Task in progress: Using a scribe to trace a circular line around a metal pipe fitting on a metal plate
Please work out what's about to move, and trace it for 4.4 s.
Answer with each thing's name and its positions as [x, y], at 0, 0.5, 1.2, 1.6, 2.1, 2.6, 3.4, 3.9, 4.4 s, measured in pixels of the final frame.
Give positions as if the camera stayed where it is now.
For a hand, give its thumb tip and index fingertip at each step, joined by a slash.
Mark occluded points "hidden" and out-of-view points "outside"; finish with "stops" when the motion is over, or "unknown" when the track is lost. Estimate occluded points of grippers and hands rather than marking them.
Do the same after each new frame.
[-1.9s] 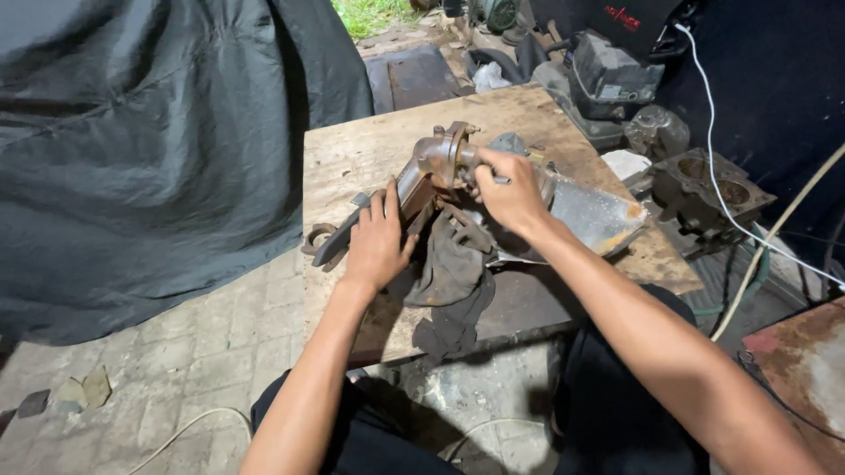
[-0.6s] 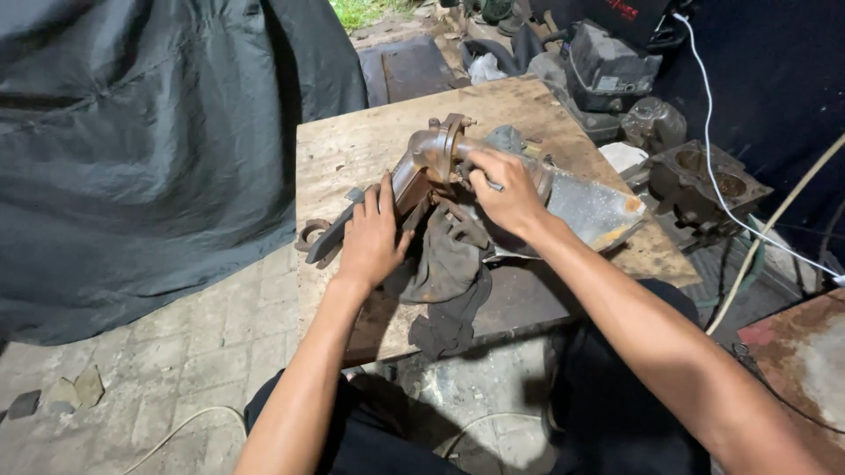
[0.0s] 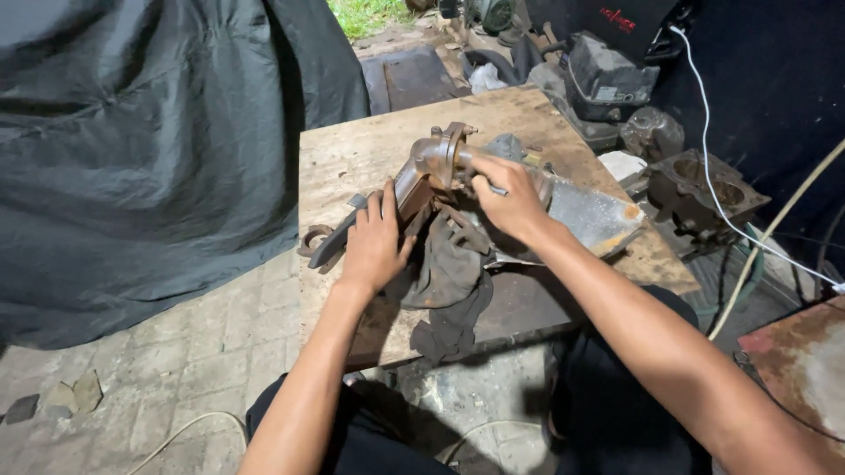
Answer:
thin metal scribe: [495, 190] [488, 198] [476, 213] [464, 222] [472, 218] [472, 213] [465, 213] [463, 214] [502, 158]
right hand: [475, 177]/[463, 166] [470, 186]/[461, 174] [464, 200]/[457, 192] [454, 202]/[451, 196] [457, 199]/[457, 195] [461, 191]/[457, 185] [458, 192]/[454, 187] [451, 191]/[443, 184] [490, 143]/[473, 149]

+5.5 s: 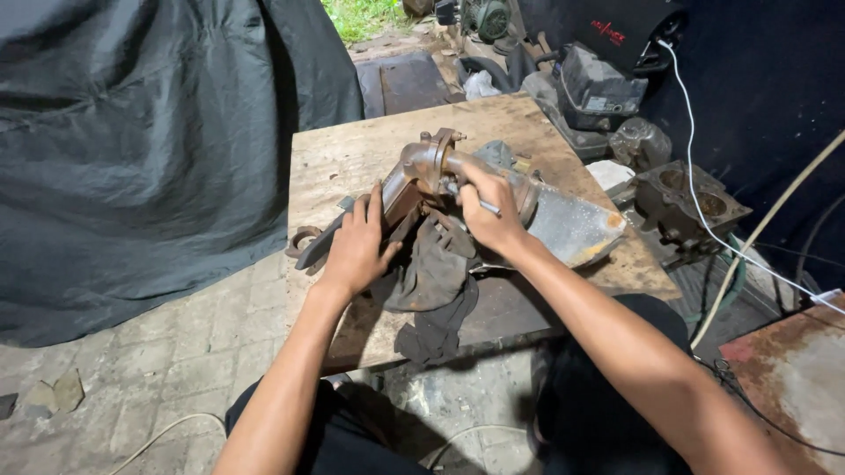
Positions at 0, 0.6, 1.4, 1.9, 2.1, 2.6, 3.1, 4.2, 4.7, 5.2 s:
thin metal scribe: [482, 203] [483, 201] [490, 195] [483, 186] [488, 196] [489, 185] [497, 168] [478, 193] [469, 202] [480, 201]
left hand: [398, 245]/[376, 187] [399, 243]/[376, 185] [399, 244]/[377, 185] [399, 244]/[377, 185] [400, 244]/[377, 185] [400, 243]/[377, 185] [400, 242]/[377, 184] [394, 254]/[365, 188] [388, 260]/[361, 208] [389, 261]/[362, 213]
right hand: [465, 190]/[456, 199] [468, 181]/[459, 191] [474, 177]/[461, 188] [475, 169]/[462, 177] [474, 180]/[463, 195] [478, 171]/[463, 183] [496, 155]/[481, 154] [466, 178]/[460, 185] [457, 190]/[457, 194] [459, 177]/[449, 175]

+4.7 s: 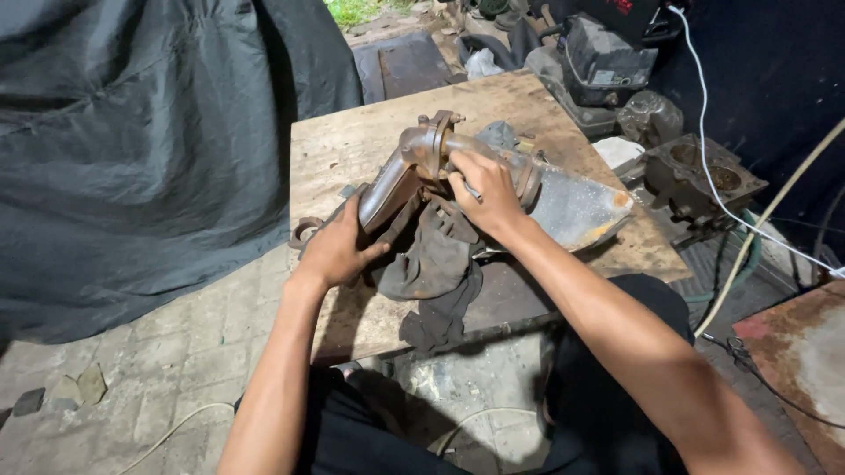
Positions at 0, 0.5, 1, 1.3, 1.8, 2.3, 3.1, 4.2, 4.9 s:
right hand: [456, 176]/[456, 180] [457, 163]/[446, 161] [452, 173]/[445, 170] [452, 174]/[444, 167] [458, 170]/[451, 174] [458, 168]/[441, 150] [456, 172]/[443, 150] [454, 174]/[445, 168] [463, 166]/[448, 168]

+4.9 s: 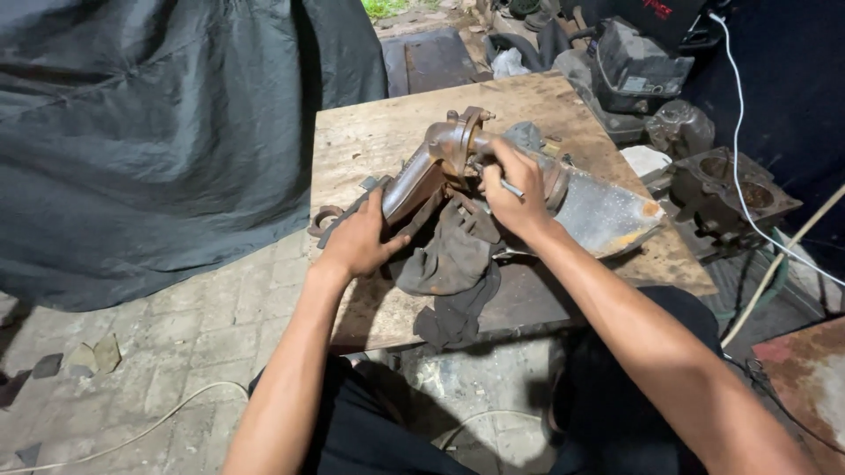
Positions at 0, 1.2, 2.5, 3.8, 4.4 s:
thin metal scribe: [504, 185] [527, 163] [519, 160] [504, 171] [508, 171]
left hand: [408, 243]/[382, 197] [420, 225]/[395, 174] stops
right hand: [494, 164]/[479, 165] [511, 153]/[499, 165] [505, 158]/[501, 157] [492, 163]/[478, 176] [496, 166]/[486, 182]

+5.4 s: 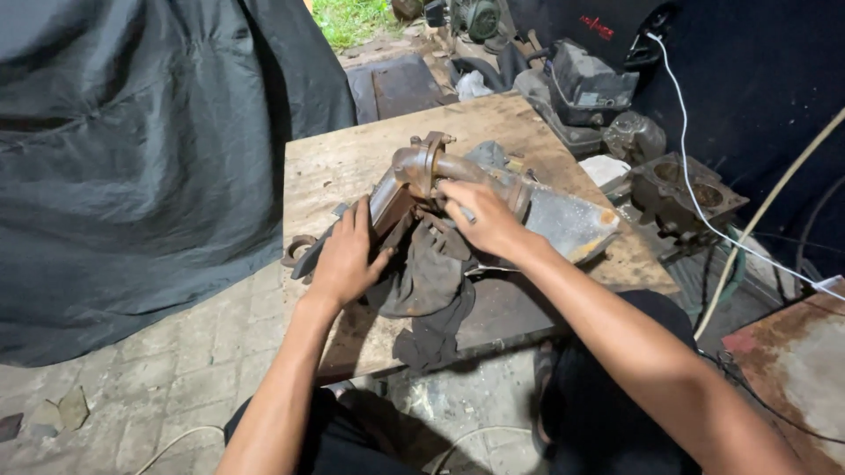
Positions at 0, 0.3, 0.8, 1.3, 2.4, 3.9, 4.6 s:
thin metal scribe: [465, 211] [466, 211] [480, 179] [477, 194] [462, 184] [460, 197] [462, 201]
right hand: [450, 208]/[435, 195] [452, 203]/[434, 187] [461, 175]/[463, 178] [460, 193]/[459, 185] [449, 192]/[446, 191] stops

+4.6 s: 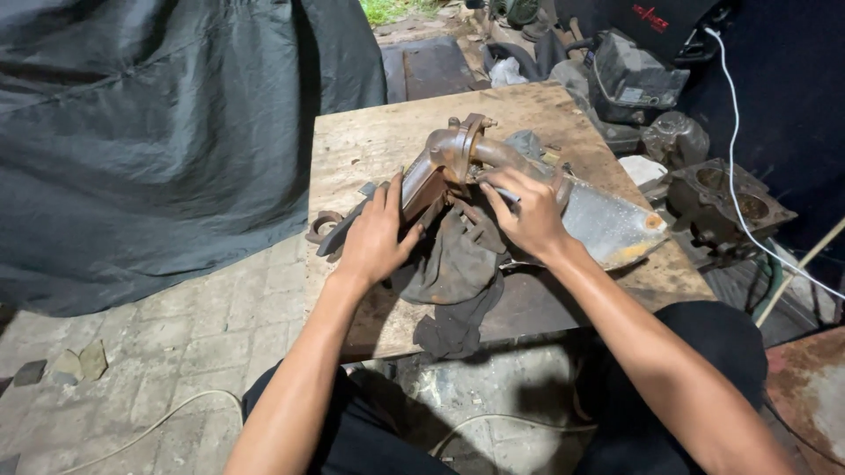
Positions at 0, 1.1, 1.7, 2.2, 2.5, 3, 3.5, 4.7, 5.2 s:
thin metal scribe: [499, 191] [506, 176] [509, 172] [500, 171] [505, 171] [496, 174] [506, 177] [492, 181] [501, 176]
right hand: [483, 186]/[479, 185] [489, 171]/[487, 176] [487, 170]/[489, 174] [486, 167]/[488, 171] [489, 167]/[492, 171] [482, 171]/[486, 173] [486, 171]/[487, 177] [477, 181]/[480, 177] [486, 177]/[482, 172]

